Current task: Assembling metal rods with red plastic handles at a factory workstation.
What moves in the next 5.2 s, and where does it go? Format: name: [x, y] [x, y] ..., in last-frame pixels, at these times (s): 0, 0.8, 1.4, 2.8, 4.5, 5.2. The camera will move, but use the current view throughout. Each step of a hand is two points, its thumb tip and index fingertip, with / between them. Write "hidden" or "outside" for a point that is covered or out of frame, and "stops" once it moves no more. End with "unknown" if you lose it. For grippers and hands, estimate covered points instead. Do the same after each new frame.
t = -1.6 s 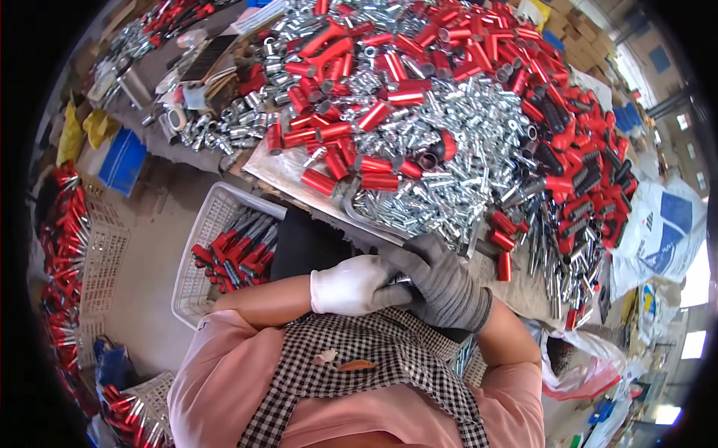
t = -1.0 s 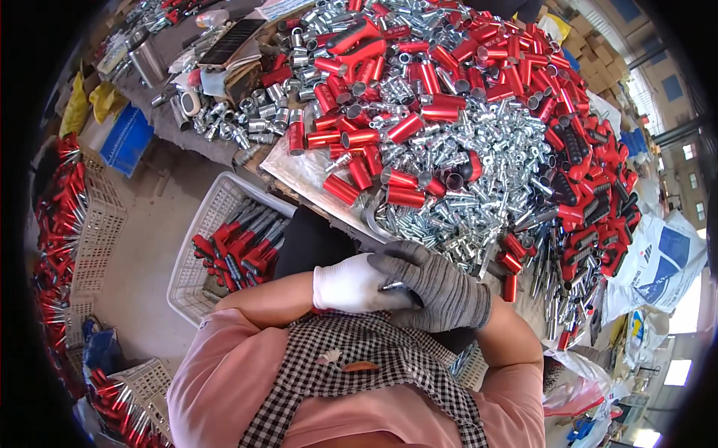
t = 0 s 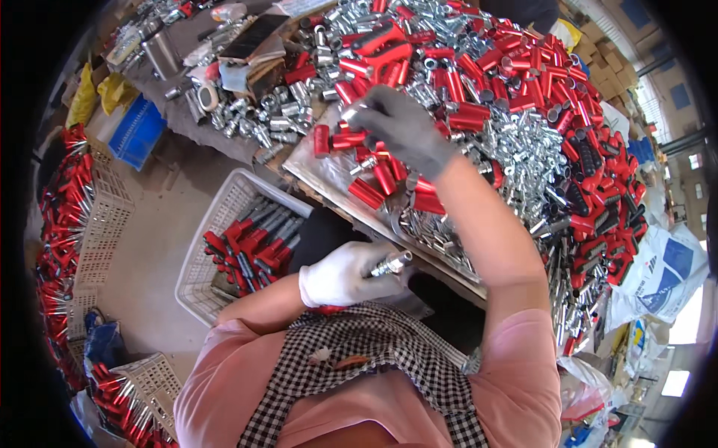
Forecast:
metal rod tool with red handle: [372, 272] [418, 303] [415, 306] [422, 306] hidden hidden
short chrome sleeve cap: [352, 113] [446, 302] [437, 303] [436, 307] hidden hidden
left hand: [396, 287]/[396, 276] [429, 326]/[422, 307] [429, 321]/[424, 302] [419, 308]/[432, 280] [405, 275]/[418, 282] [385, 302]/[380, 300]
right hand: [356, 120]/[364, 120] [435, 324]/[436, 264] [447, 313]/[457, 269] [407, 307]/[398, 283] [400, 284]/[404, 274] [376, 283]/[379, 272]

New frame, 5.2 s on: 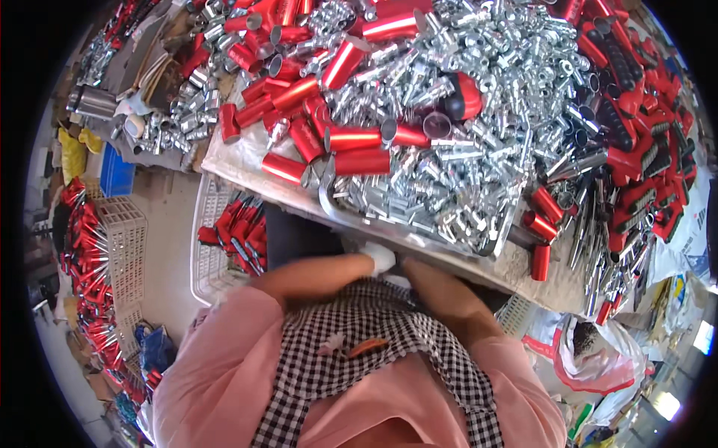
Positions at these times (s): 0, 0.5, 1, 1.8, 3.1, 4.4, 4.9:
metal rod tool with red handle: hidden [411, 276] [288, 268] [274, 282] hidden hidden hidden
short chrome sleeve cap: hidden [359, 229] [220, 243] [218, 246] hidden hidden hidden
left hand: [394, 259]/[391, 256] [343, 193]/[373, 194] [192, 227]/[222, 230] [172, 228]/[204, 240] [211, 202]/[211, 198] [427, 272]/[435, 261] [471, 247]/[478, 204]
right hand: [380, 239]/[385, 225] [440, 311]/[419, 300] [343, 277]/[319, 266] [321, 279]/[297, 295] [386, 276]/[377, 265] [565, 219]/[573, 206] [454, 279]/[464, 240]

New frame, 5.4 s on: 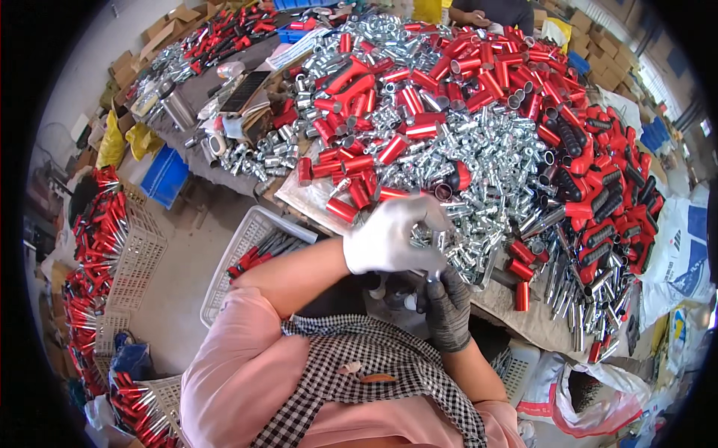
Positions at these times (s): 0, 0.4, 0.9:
long steel tube: [434, 274] [463, 261] [442, 279]
left hand: [434, 250]/[436, 225] [400, 88]/[389, 80] [388, 182]/[389, 176]
right hand: [436, 283]/[430, 263] [459, 283]/[457, 262] [441, 301]/[443, 283]

